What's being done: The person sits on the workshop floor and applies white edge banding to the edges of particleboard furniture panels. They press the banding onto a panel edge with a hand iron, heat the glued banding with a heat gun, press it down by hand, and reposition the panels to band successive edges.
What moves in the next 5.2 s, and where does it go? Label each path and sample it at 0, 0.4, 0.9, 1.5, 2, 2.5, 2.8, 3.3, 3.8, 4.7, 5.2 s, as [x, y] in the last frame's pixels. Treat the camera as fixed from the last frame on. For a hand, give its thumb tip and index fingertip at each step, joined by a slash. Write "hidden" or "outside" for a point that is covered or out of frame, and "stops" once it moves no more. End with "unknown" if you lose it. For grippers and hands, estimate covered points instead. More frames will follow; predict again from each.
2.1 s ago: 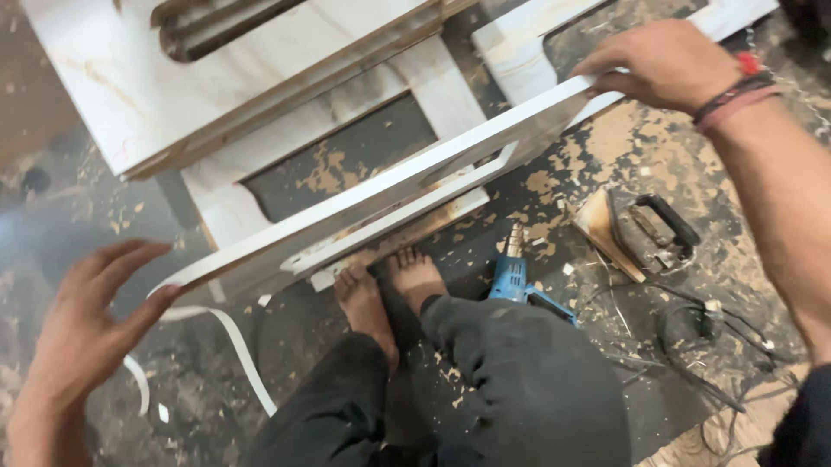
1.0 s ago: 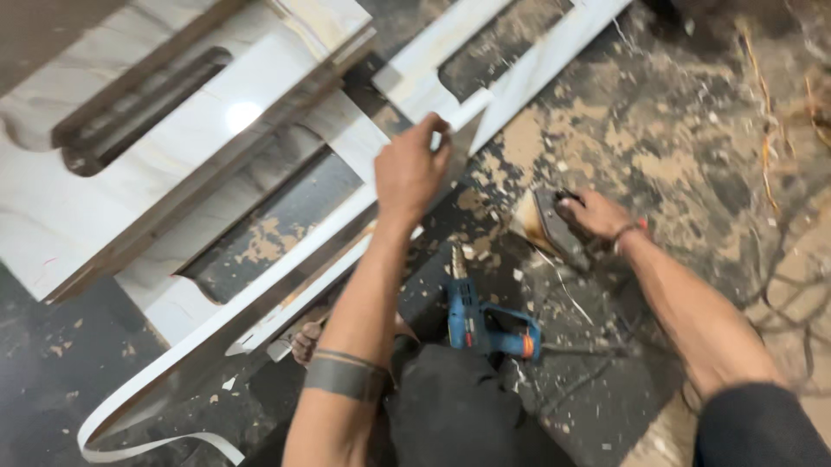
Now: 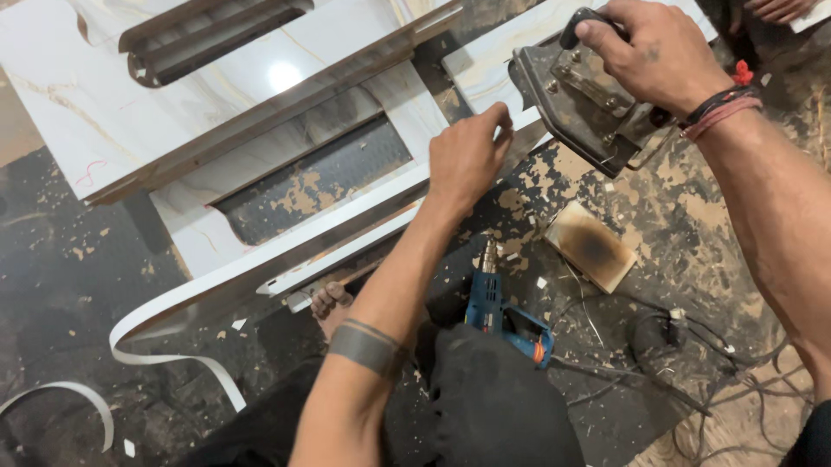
marble-patterned panel with cutout: [331, 243] [322, 249] [332, 235] [365, 221] [382, 201] [362, 219] [322, 243] [342, 226] [353, 226] [313, 247] [348, 230]
metal hand iron with black handle: [587, 97] [512, 125] [580, 83] [438, 147] [598, 75] [416, 161] [320, 213] [561, 91] [431, 157] [359, 193] [437, 148]
long white edge banding strip: [136, 318] [129, 321] [124, 315] [121, 320] [121, 321] [121, 325] [120, 329] [116, 332] [114, 338] [91, 364] [97, 357]
left hand: [508, 133]/[504, 126] [444, 170]/[438, 167] [443, 169]/[440, 163] [374, 204]/[368, 201] [376, 202]/[370, 196] [352, 217]/[344, 211] [302, 243]/[296, 220] [305, 243]/[295, 228] [303, 244]/[292, 228] [203, 298]/[194, 282] [206, 299]/[196, 283]
right hand: [585, 31]/[597, 35] [490, 64]/[507, 59] [570, 4]/[588, 16] [421, 103]/[420, 89] [607, 5]/[609, 18] [410, 111]/[417, 101] [308, 158]/[318, 133] [575, 23]/[570, 27] [443, 96]/[447, 87] [378, 133]/[385, 123] [448, 78]/[453, 74]

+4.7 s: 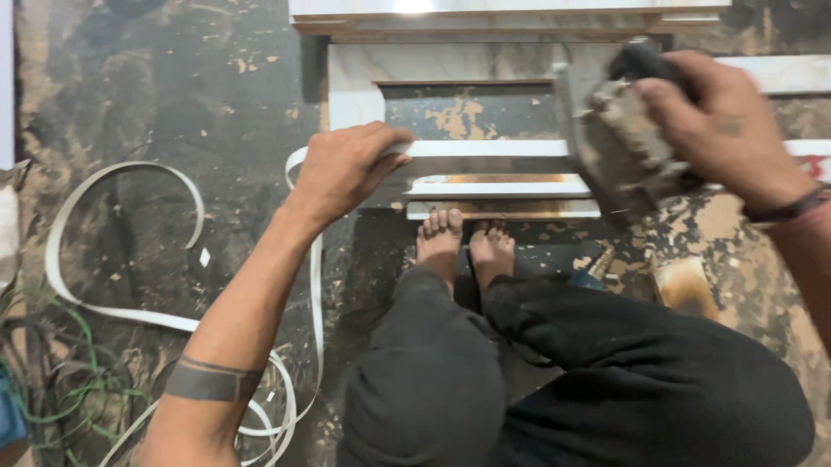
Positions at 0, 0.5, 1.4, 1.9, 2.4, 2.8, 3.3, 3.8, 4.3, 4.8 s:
marble-patterned panel with cutout: [532, 165] [572, 167] [539, 174] [539, 187] [578, 183] [626, 190] [630, 180] [641, 176] [654, 177] [650, 168]
metal hand iron with black handle: [626, 136] [722, 133] [340, 140] [397, 151] [455, 145] [405, 153] [382, 158] [395, 148] [420, 140] [442, 143]
long white edge banding strip: [293, 162] [301, 159] [291, 222] [289, 263] [300, 331] [330, 235] [323, 238] [315, 255] [336, 259] [199, 331]
left hand: [406, 158]/[405, 140] [406, 160]/[404, 142] [325, 162]/[316, 141] [354, 165]/[345, 144] [412, 157]/[406, 136] [394, 154]/[395, 147] [398, 147]/[390, 155] [408, 149]/[404, 140] [409, 159]/[410, 141] [401, 162]/[400, 143]
right hand: [653, 91]/[652, 86] [752, 74]/[748, 74] [352, 78]/[370, 62] [436, 88]/[448, 65] [506, 74]/[516, 70] [447, 85]/[462, 68] [433, 84]/[451, 62] [436, 78]/[454, 58] [452, 71]/[475, 50] [458, 84]/[473, 63]

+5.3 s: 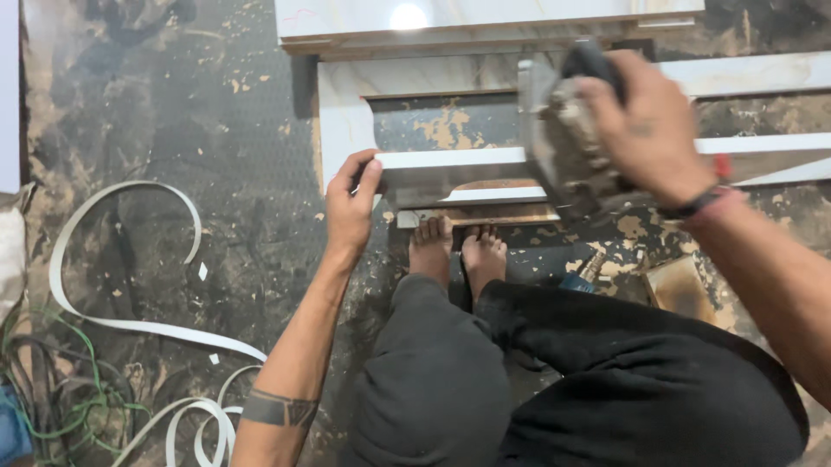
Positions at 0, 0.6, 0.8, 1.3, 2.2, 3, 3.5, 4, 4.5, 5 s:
marble-patterned panel with cutout: [623, 169] [566, 174] [570, 170] [581, 173] [565, 188] [581, 174] [604, 174] [605, 168] [594, 172] [585, 179]
metal hand iron with black handle: [574, 136] [651, 125] [800, 124] outside [704, 297] stops
long white edge banding strip: [195, 335] [376, 216] [376, 215] [381, 215] [378, 217] [379, 213] [368, 214] [355, 207] [321, 324] [356, 256]
left hand: [378, 164]/[383, 156] [359, 162]/[367, 158] [357, 160]/[363, 156] [347, 165]/[354, 160] [350, 177]/[357, 173] [356, 172]/[364, 171] [365, 170]/[368, 163] [478, 194]/[476, 116] [420, 195]/[413, 118] [437, 191]/[423, 134]
right hand: [587, 82]/[598, 66] [640, 85]/[642, 66] [815, 72]/[811, 67] outside [791, 109]/[761, 120] [714, 128]/[739, 79] [399, 198]/[388, 127] [521, 183]/[521, 110] [454, 145]/[469, 148] [758, 118]/[736, 123]

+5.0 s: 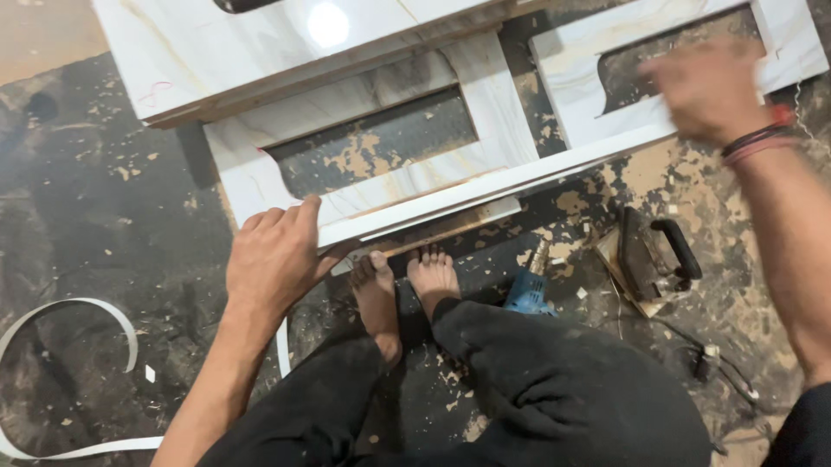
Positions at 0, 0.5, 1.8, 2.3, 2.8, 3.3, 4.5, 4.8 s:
marble-patterned panel with cutout: [500, 188] [508, 191] [504, 184] [502, 188] [500, 192] [505, 191] [490, 197] [483, 203]
long white edge banding strip: [283, 340] [286, 355] [283, 331] [284, 338] [285, 345] [286, 347] [267, 307] [260, 315]
left hand: [347, 250]/[312, 195] [359, 242]/[322, 212] [338, 246]/[289, 242] [343, 249]/[293, 245] [344, 254]/[298, 247] [344, 258]/[298, 251] [452, 241]/[443, 169] [395, 237]/[410, 172]
right hand: [656, 75]/[639, 83] [493, 132]/[501, 73] [741, 96]/[729, 102] [740, 94]/[739, 93] [740, 101]/[740, 101] [752, 39]/[756, 36] [573, 129]/[565, 98] [505, 178]/[488, 137]

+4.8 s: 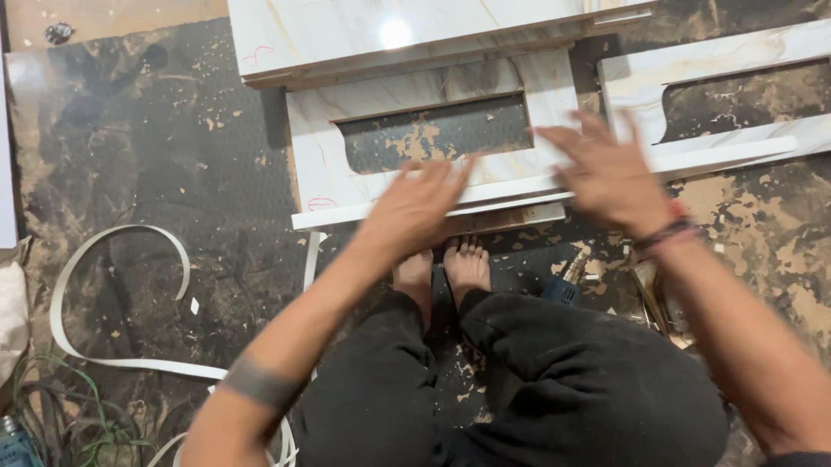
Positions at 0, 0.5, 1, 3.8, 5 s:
marble-patterned panel with cutout: [532, 192] [532, 193] [526, 194] [533, 23] hidden
metal hand iron with black handle: [675, 298] [675, 298] [675, 298] [675, 298] [691, 283]
long white edge banding strip: [312, 257] [305, 303] [298, 300] [244, 298] hidden
left hand: [444, 211]/[471, 151] [359, 227]/[336, 196] [359, 224]/[320, 212] outside unknown
right hand: [557, 174]/[547, 134] [494, 194]/[469, 137] [556, 200]/[573, 114] outside [693, 254]/[704, 260]

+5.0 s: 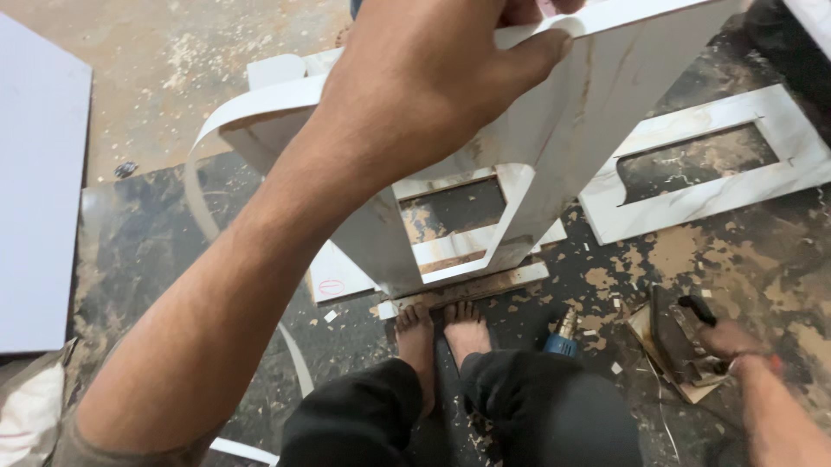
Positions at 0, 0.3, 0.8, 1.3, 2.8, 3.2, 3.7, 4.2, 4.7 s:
marble-patterned panel with cutout: hidden [462, 170] [463, 171] [448, 185] [384, 211] [374, 205] [394, 208] [378, 214] [364, 212]
metal hand iron with black handle: [682, 337] [661, 335] outside outside [542, 45] [542, 29] outside [416, 57] [399, 38]
long white edge banding strip: hidden [225, 110] [222, 128] [224, 137] [230, 366] [208, 364] [211, 368] [211, 349] [241, 347]
right hand: [680, 310]/[694, 315] [663, 313]/[669, 308] outside outside outside outside outside outside outside

